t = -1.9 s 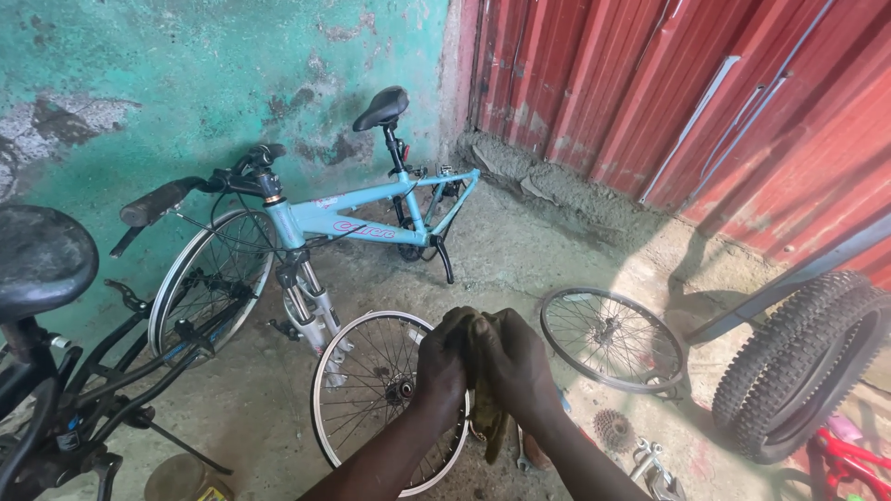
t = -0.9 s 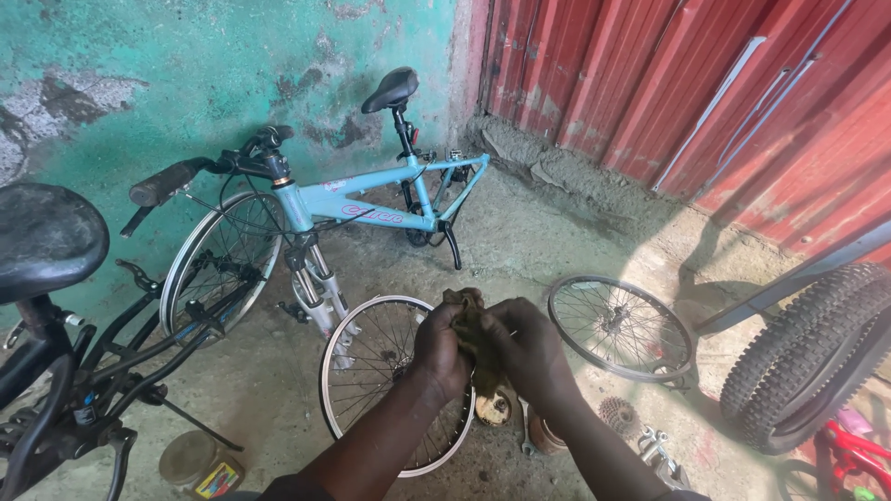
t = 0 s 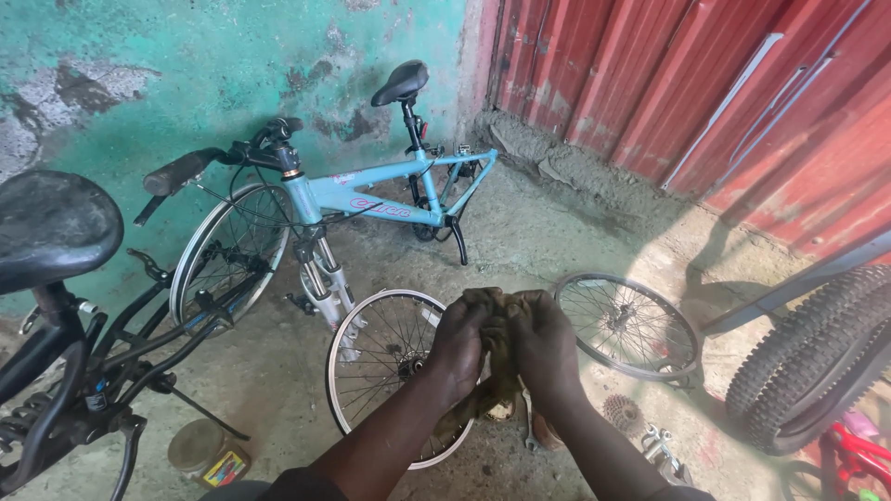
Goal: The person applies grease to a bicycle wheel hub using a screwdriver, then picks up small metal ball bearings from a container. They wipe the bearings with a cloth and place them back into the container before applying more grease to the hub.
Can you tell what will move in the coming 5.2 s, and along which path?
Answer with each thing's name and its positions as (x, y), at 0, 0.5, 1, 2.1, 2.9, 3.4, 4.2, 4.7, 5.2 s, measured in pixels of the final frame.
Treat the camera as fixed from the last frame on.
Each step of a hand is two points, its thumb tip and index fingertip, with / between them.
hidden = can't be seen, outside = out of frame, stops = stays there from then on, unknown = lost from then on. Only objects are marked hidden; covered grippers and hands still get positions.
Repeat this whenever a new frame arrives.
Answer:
dirty olive-yellow cloth: (497, 348) (502, 348) (509, 342) (507, 337) (518, 354) (518, 362) stops
small metal ball bearings: hidden hidden hidden (493, 313) (496, 330) stops
left hand: (484, 301)/(498, 295) (474, 296)/(493, 301) (466, 299)/(499, 304) (484, 317)/(486, 299) (502, 333)/(506, 320) (485, 333)/(502, 327) (495, 345)/(509, 337) (507, 339)/(509, 334) (518, 350)/(517, 333)
right hand: (505, 312)/(505, 314) (530, 295)/(513, 322) (538, 292)/(527, 314) (501, 310)/(524, 314) (523, 313)/(526, 323) (526, 346)/(519, 348) (530, 332)/(519, 335) (515, 337)/(520, 335) (512, 343)/(521, 337)

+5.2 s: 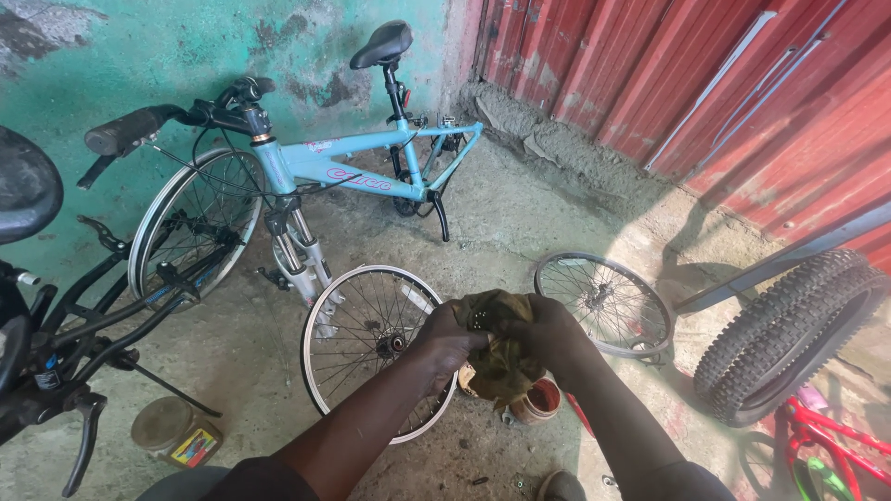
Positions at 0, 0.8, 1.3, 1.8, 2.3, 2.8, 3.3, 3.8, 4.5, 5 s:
dirty olive-yellow cloth: (501, 345) (494, 345) (494, 339) (489, 335) (487, 333) (481, 334) (489, 319) (491, 322) (483, 349) (470, 307)
small metal ball bearings: (480, 319) (480, 312) hidden hidden hidden hidden hidden (466, 297) hidden hidden
left hand: (498, 335)/(496, 317) (474, 311)/(477, 308) (474, 319)/(483, 322) (464, 313)/(478, 315) (472, 305)/(477, 301) (459, 278)/(478, 297) (464, 275)/(478, 287) (455, 271)/(480, 287) (470, 291)/(484, 308) (438, 255)/(453, 268)
right hand: (491, 328)/(501, 321) (496, 332)/(500, 328) (488, 324)/(495, 322) (497, 333)/(497, 320) (489, 322)/(496, 322) (473, 313)/(475, 320) (504, 305)/(507, 298) (512, 302)/(511, 311) (481, 312)/(486, 321) (504, 301)/(502, 301)

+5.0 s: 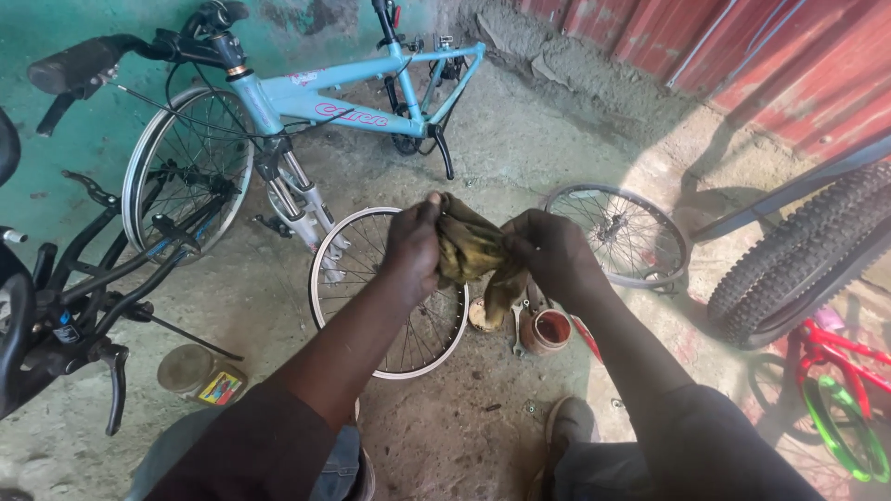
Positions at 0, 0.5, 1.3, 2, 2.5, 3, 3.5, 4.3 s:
dirty olive-yellow cloth: (473, 250) (489, 264) (487, 288) (481, 267) (488, 264) (485, 250) (479, 247) (476, 264)
small metal ball bearings: hidden hidden hidden (484, 257) (504, 279) (519, 261) (522, 258) (523, 269)
left hand: (436, 198)/(453, 211) (464, 222)/(464, 231) (480, 242)/(497, 257) (472, 243)/(488, 233) (484, 249)/(492, 235) (464, 244)/(484, 240) (479, 243)/(476, 231) (505, 265)/(495, 257)
right hand: (509, 243)/(507, 243) (539, 245)/(537, 237) (502, 258)/(497, 253) (491, 266)/(486, 248) (495, 251)/(493, 241) (517, 237)/(515, 229) (556, 236)/(537, 235) (540, 236)/(528, 248)

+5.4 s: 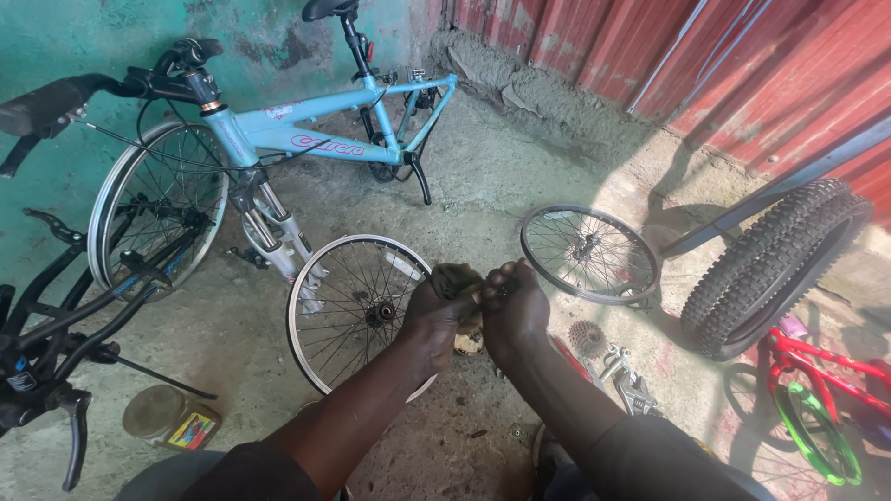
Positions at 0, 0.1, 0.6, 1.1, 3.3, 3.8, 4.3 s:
right hand: (527, 261)/(509, 271) (529, 259)/(512, 270) (520, 255)/(508, 263) (490, 264)/(485, 268) (471, 322)/(480, 319) (469, 319)/(473, 319) (472, 325)/(474, 325)

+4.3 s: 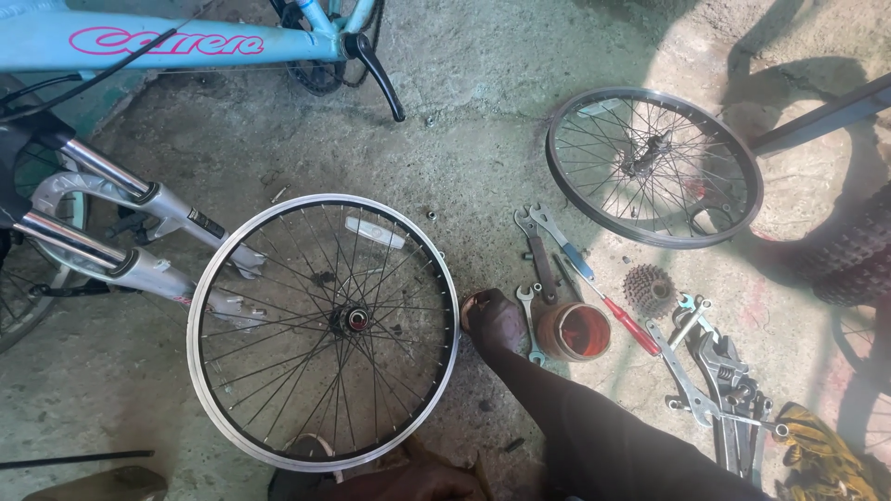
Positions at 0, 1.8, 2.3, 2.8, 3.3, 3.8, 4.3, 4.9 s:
dirty olive-yellow cloth: hidden hidden hidden (446, 452) (427, 425) (447, 434) (418, 484) (423, 494)
right hand: (477, 307)/(480, 303) (465, 347)/(480, 288) (472, 346)/(486, 291) (477, 340)/(477, 294) (465, 351)/(458, 347) (494, 375)/(498, 382) (445, 407)/(431, 406) (492, 325)/(481, 321)

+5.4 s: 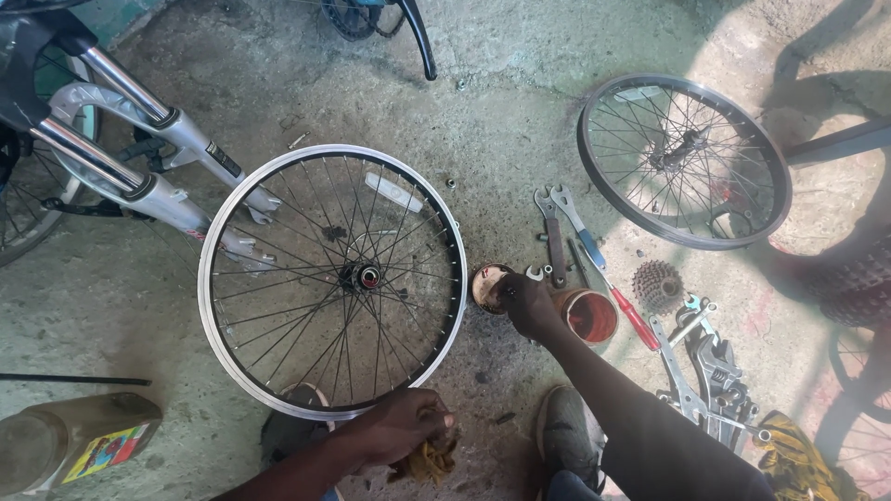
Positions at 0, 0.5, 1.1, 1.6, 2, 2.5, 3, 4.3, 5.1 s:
dirty olive-yellow cloth: (430, 456) (436, 442) (446, 381) (430, 410) (439, 418) (437, 345) (492, 301) (593, 244) (593, 244)
left hand: (447, 421)/(437, 433) (448, 409)/(441, 423) (428, 356)/(454, 351) (441, 372)/(444, 376) (430, 370)/(435, 386) (404, 329)/(412, 325) (420, 339)/(434, 332) (417, 335)/(431, 344) (413, 340)/(445, 375)
right hand: (503, 298)/(496, 298) (508, 295)/(495, 302) (463, 367)/(460, 366) (449, 395)/(455, 379) (465, 342)/(453, 346) (469, 336)/(464, 375) (509, 297)/(495, 296) (426, 386)/(404, 365) (489, 284)/(489, 288)

